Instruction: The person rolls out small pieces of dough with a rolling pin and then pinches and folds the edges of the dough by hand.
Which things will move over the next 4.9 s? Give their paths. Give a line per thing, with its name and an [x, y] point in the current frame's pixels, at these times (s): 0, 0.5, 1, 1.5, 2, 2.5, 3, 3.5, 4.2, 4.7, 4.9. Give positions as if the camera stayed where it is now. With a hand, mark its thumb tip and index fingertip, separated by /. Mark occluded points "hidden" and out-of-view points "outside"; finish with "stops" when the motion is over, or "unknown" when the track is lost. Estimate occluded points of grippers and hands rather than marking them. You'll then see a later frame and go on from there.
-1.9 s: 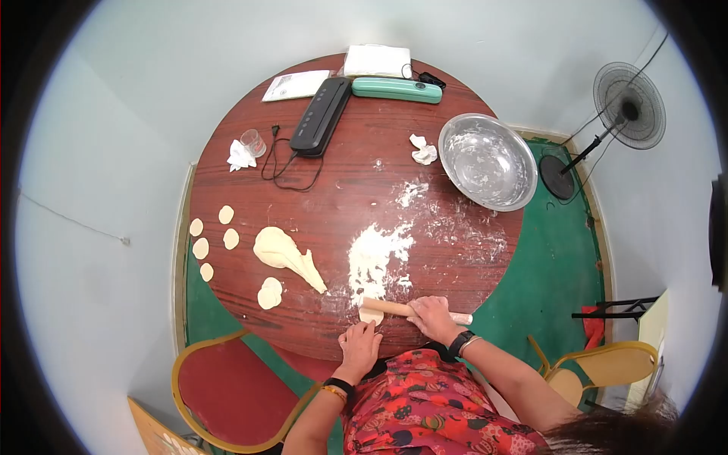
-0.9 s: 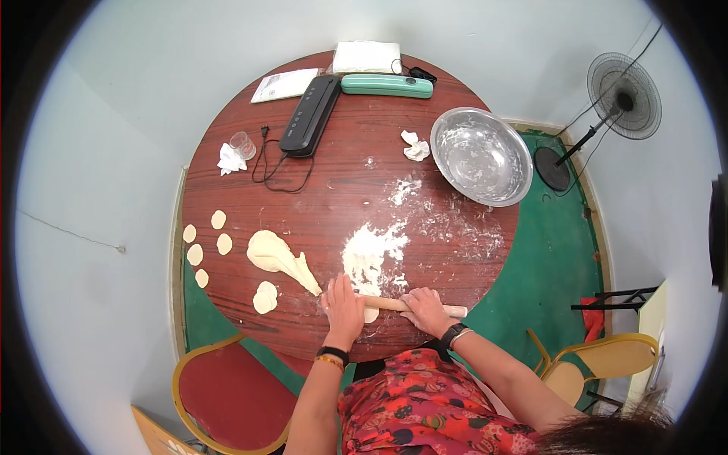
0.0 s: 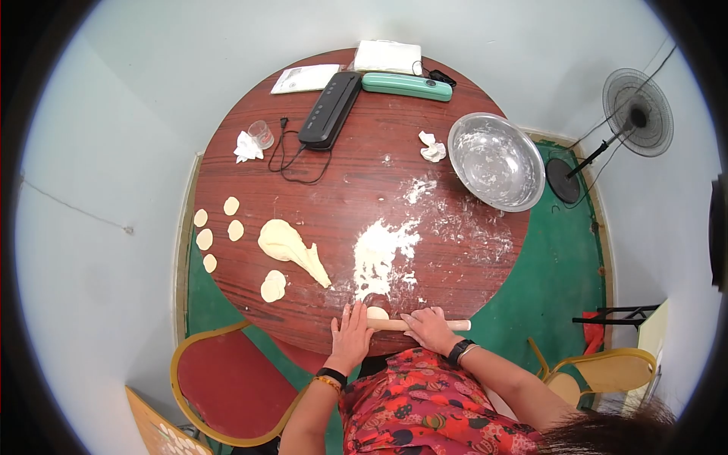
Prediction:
wooden rolling pin: [414, 325] [415, 311] [414, 307] [414, 323] [414, 315] [417, 304] [417, 313] [415, 317] [422, 304] [416, 322] [413, 324]
left hand: [370, 330]/[363, 307] [372, 298]/[364, 273] [376, 333]/[375, 317] [375, 336]/[366, 315] [375, 319]/[366, 295] [367, 301]/[353, 280] [374, 342]/[370, 326] [373, 324]/[363, 297] [370, 335]/[366, 318] [378, 342]/[368, 323] [373, 343]/[362, 320]
right hand: [408, 333]/[403, 316] [409, 311]/[408, 289] [405, 315]/[407, 301] [406, 331]/[404, 315] [405, 320]/[404, 297] [408, 311]/[408, 294] [408, 321]/[408, 306] [407, 321]/[405, 301] [410, 311]/[411, 294] [406, 330]/[402, 315] [402, 333]/[396, 316]

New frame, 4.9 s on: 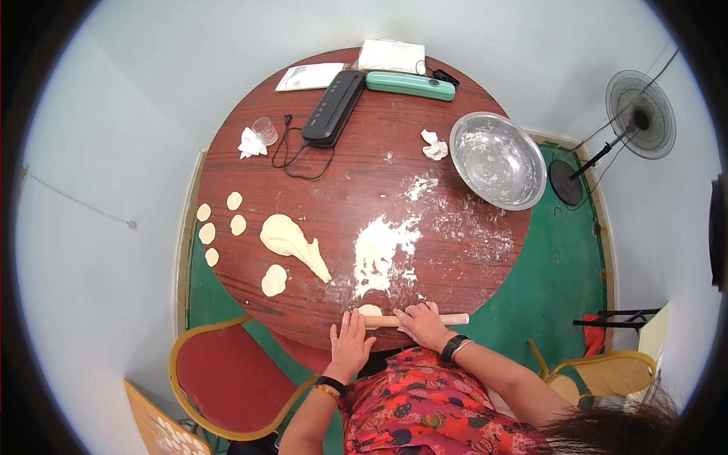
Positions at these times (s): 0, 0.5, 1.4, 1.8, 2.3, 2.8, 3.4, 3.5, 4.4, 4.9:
wooden rolling pin: [412, 321] [412, 305] [412, 317] [408, 321] [408, 302] [435, 288] stops
round dough wrapper: [370, 312] [370, 312] [366, 319] [368, 311] [368, 311] [366, 308] [368, 309] [358, 307] [268, 284] [268, 284]
left hand: [372, 338]/[361, 315] [374, 299]/[363, 275] [362, 333]/[356, 318] [367, 340]/[359, 318] [365, 302]/[357, 278] [362, 309]/[348, 301] [361, 306]/[357, 302] [350, 302]/[348, 301] [268, 298]/[263, 295] [331, 271]/[313, 278]
right hand: [401, 330]/[395, 312] [394, 312]/[394, 287] [401, 322]/[400, 307] [396, 329]/[391, 312] [390, 310]/[387, 290] [418, 288]/[421, 272] [422, 290]/[426, 273] stops

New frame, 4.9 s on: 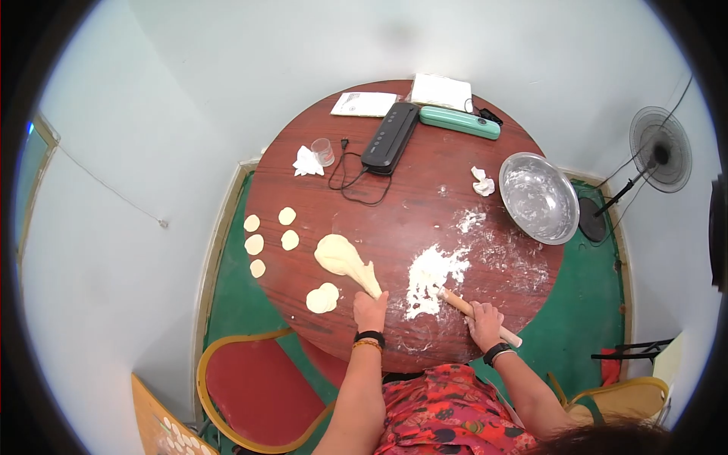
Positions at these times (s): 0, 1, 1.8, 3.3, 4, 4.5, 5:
left hand: [386, 293]/[366, 299] [372, 289]/[379, 295] [385, 299]/[391, 307] [347, 335]/[352, 318] [381, 312]/[399, 295] [381, 310]/[401, 293] [386, 303]/[410, 284]
right hand: [469, 319]/[473, 303] [470, 320]/[473, 304] [449, 317]/[454, 299] [380, 282]/[374, 292] [383, 329]/[379, 301] [389, 341]/[392, 300] [388, 327]/[397, 283]

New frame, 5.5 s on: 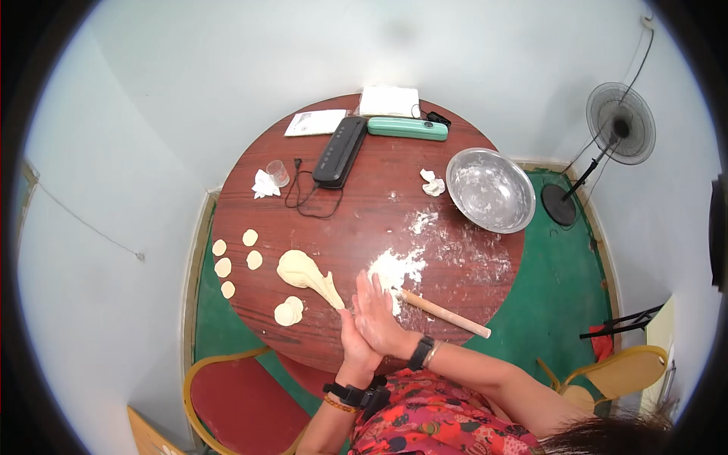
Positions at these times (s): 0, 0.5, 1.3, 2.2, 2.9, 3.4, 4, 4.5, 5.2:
wooden rolling pin: [445, 314] [445, 314] [445, 314] [434, 328] [425, 328] [424, 323] [426, 326] [429, 317] [430, 325]
small dough piece: hidden [374, 335] [391, 318] [387, 332] [387, 332] [387, 332] [387, 328] [380, 313] [396, 324]
left hand: [341, 307]/[365, 286] [336, 306]/[368, 286] [386, 311]/[393, 307] [360, 332]/[356, 328] [381, 328]/[376, 310] [377, 319]/[364, 302] [384, 327]/[371, 324] [375, 322]/[369, 317] [397, 319]/[395, 316]
right hand: [351, 318]/[359, 277] [367, 300]/[375, 272] [393, 311]/[387, 312] [420, 334]/[418, 319] [420, 331]/[412, 318] [411, 330]/[411, 316] [415, 328]/[416, 323] [415, 317]/[419, 311] [422, 326]/[419, 321]

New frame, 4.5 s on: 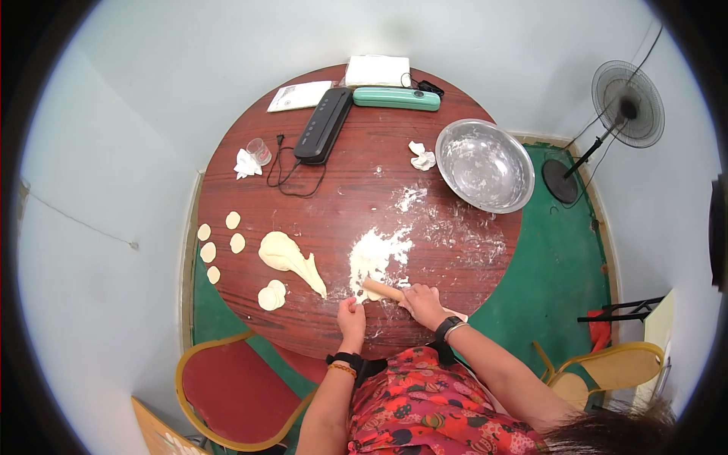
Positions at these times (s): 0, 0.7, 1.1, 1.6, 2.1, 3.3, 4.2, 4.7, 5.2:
wooden rolling pin: [415, 301] [416, 311] [414, 308] [421, 313] [421, 317] [422, 302] [417, 302] [421, 299] [424, 296]
small dough piece: [364, 297] [379, 309] [389, 317] [389, 317] [389, 317] [385, 317] [385, 315] [385, 311] [384, 308]
left hand: [360, 305]/[354, 300] [381, 304]/[379, 300] [377, 303]/[375, 299] [374, 324]/[368, 317] [374, 320]/[367, 300] [387, 329]/[384, 320] [373, 292]/[362, 271] [381, 329]/[382, 317] [382, 314]/[385, 309]
right hand: [400, 303]/[404, 295] [406, 313]/[404, 307] [407, 301]/[401, 298] [409, 315]/[408, 307] [410, 325]/[399, 309] [412, 309]/[413, 294] [408, 297]/[409, 277] [412, 307]/[413, 292] [416, 302]/[418, 288]

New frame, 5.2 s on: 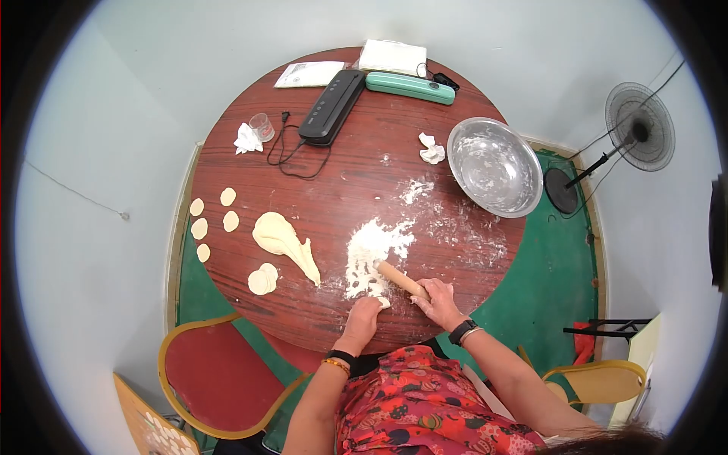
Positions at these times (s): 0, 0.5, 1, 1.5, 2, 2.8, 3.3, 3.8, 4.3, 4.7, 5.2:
wooden rolling pin: [423, 295] [415, 306] [405, 311] [406, 300] [397, 294] [396, 303] [409, 312] [403, 313] [401, 302] [402, 298] [402, 305]
small dough piece: [381, 303] [366, 304] [366, 304] [366, 304] [368, 295] [374, 306] [365, 316] [365, 316] [365, 316] [364, 302] [366, 310]
left hand: [378, 308]/[381, 304] [349, 313]/[342, 304] [366, 318]/[356, 294] [367, 283]/[356, 259] [359, 300]/[357, 292] [366, 314]/[364, 308] [345, 318]/[336, 310] [357, 313]/[345, 292] [356, 289]/[339, 266] [364, 323]/[362, 308] [376, 329]/[372, 316]
right hand: [413, 300]/[417, 285] [406, 314]/[407, 297] [395, 317]/[392, 296] [394, 310]/[391, 289] [398, 305]/[398, 287] [398, 312]/[394, 294] [403, 322]/[399, 307] [392, 320]/[384, 299] [390, 309]/[388, 290] [393, 307]/[394, 292] [395, 314]/[394, 298]

